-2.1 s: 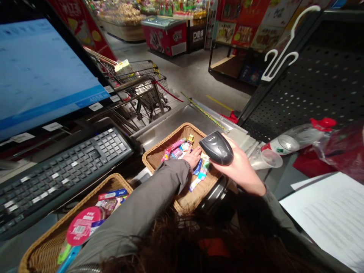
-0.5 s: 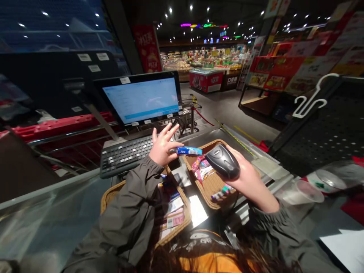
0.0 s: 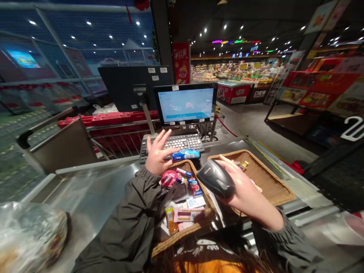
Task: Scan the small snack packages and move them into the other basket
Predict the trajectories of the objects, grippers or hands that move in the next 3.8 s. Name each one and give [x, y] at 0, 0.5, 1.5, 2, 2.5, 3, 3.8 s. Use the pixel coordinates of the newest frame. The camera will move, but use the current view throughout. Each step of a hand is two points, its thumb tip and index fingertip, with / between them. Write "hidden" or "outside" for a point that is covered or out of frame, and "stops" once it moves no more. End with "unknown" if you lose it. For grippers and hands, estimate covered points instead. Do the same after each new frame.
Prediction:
black handheld barcode scanner: [216, 179] [202, 186] [220, 181] [249, 171] [271, 160] [275, 160] [268, 157]
blue candy stick pack: [186, 155] [176, 158] [184, 173] stops
left hand: [175, 155]/[179, 151] [162, 160]/[167, 155] [177, 194]/[185, 188] [192, 195]/[197, 184] [243, 181]/[232, 164] unknown
right hand: [216, 189]/[208, 172] [203, 196]/[194, 181] [219, 192]/[213, 176] [245, 181]/[244, 161] [264, 170]/[266, 153] [271, 171]/[269, 155] [265, 168]/[265, 152]

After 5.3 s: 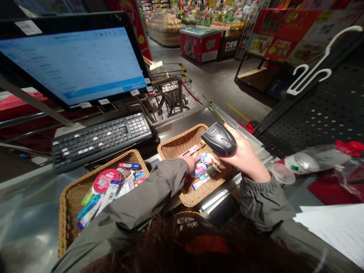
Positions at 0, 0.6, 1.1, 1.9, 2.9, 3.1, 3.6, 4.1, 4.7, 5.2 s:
black handheld barcode scanner: [219, 140] [216, 144] [211, 148] [95, 184] [91, 198] [82, 206] [82, 215] [116, 197] [197, 156] [208, 145]
pink candy bottle: hidden hidden [170, 138] [66, 165] [61, 192] [64, 200] [76, 207] [77, 199] stops
small pink and blue candy container: [198, 171] [198, 171] [198, 171] [198, 171] [198, 171] [198, 171] [198, 171] [198, 171] [198, 171] [195, 162]
left hand: [197, 167]/[193, 162] [184, 169]/[187, 161] [159, 144]/[160, 135] [53, 182]/[53, 176] [63, 204]/[62, 196] [67, 211]/[69, 200] [81, 211]/[77, 205] [82, 215]/[76, 194] [160, 177]/[162, 162] unknown
right hand: [213, 153]/[214, 133] [212, 158]/[211, 137] [203, 162]/[207, 136] [101, 200]/[84, 183] [99, 213]/[82, 198] [91, 221]/[73, 204] [92, 227]/[71, 211] [120, 212]/[109, 190] [189, 174]/[191, 148] [202, 159]/[205, 134]

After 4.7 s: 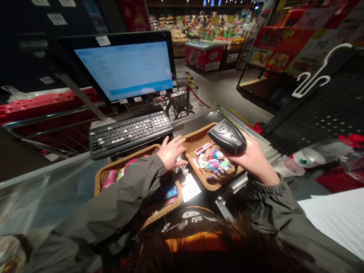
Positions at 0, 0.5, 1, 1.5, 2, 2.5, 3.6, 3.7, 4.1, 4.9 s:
black handheld barcode scanner: [227, 137] [233, 131] [236, 129] [235, 126] [194, 126] [161, 150] [158, 163] [157, 166] [143, 189] [154, 182]
small pink and blue candy container: [212, 165] [211, 152] [210, 139] [208, 125] [157, 111] [127, 129] [130, 165] [128, 173] [116, 208] [120, 231]
right hand: [221, 152]/[222, 131] [228, 143]/[230, 122] [231, 139]/[234, 119] [227, 136]/[231, 120] [193, 139]/[187, 116] [163, 163]/[154, 140] [158, 177]/[152, 156] [157, 180]/[151, 160] [147, 201]/[137, 184] [157, 196]/[147, 171]

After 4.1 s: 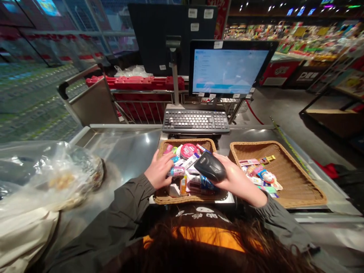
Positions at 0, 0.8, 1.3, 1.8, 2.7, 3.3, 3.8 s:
black handheld barcode scanner: [210, 167] [222, 166] [316, 159] [334, 159] [338, 158] [296, 150] [243, 148]
small pink and blue candy container: [177, 171] [172, 190] stops
pink candy tube with green end: hidden hidden [278, 164] [283, 159] [289, 151] [265, 117] [215, 119]
left hand: [169, 176]/[174, 169] [173, 177]/[176, 173] [245, 170]/[247, 159] [259, 177]/[260, 163] [270, 153]/[267, 151] [240, 123]/[235, 121] [202, 124]/[199, 122]
right hand: [211, 178]/[206, 161] [220, 178]/[218, 155] [299, 167]/[306, 153] [319, 166]/[327, 151] [322, 162]/[331, 150] [286, 159]/[297, 137] [241, 160]/[239, 141]

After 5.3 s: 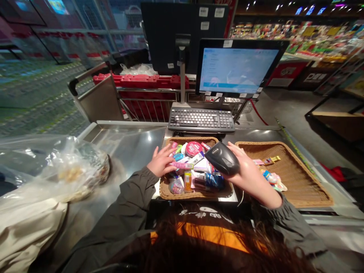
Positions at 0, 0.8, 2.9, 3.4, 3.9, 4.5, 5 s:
black handheld barcode scanner: [222, 159] [244, 160] [352, 163] [352, 163] [355, 163] [321, 153] [261, 144]
pink candy tube with green end: [182, 165] [179, 181] stops
white egg-shaped candy: [273, 178] [273, 178] [273, 178] [273, 178] [282, 170] [273, 122] [224, 110]
left hand: [176, 167]/[176, 164] [182, 163]/[186, 160] [267, 177]/[270, 172] [261, 174]/[262, 171] [280, 164]/[280, 161] [261, 118]/[255, 124] [212, 109]/[208, 116]
right hand: [222, 171]/[217, 156] [239, 171]/[240, 150] [332, 168]/[353, 154] [332, 168]/[353, 154] [335, 168]/[355, 153] [309, 161]/[324, 137] [256, 156]/[259, 128]

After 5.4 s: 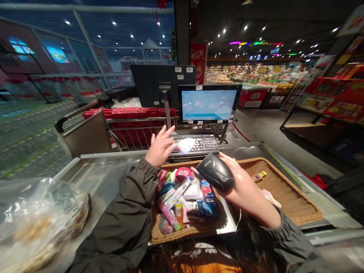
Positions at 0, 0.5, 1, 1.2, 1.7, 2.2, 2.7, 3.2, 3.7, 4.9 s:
black handheld barcode scanner: [216, 171] [216, 179] [214, 184] [213, 186] [211, 187] [265, 170] [318, 179] [327, 182] [336, 184] [231, 177]
white egg-shaped candy: [186, 145] [182, 148] [173, 166] [170, 185] [161, 224] [161, 224] hidden hidden hidden hidden
long white and purple snack packet: [253, 200] [253, 200] [253, 200] [253, 200] [253, 200] [253, 200] [253, 200] hidden hidden [191, 140]
left hand: [175, 145]/[175, 151] [171, 149]/[172, 154] [164, 167]/[164, 172] [162, 183]/[161, 188] [152, 213]/[156, 213] [193, 186]/[196, 182] [247, 190]/[249, 189] unknown
right hand: [217, 185]/[210, 160] [217, 192]/[209, 165] [213, 199]/[207, 176] [212, 202]/[206, 179] [211, 202]/[206, 181] [256, 182]/[258, 168] [305, 188]/[311, 171] [316, 190]/[324, 172] [320, 190]/[330, 174] [232, 188]/[225, 170]

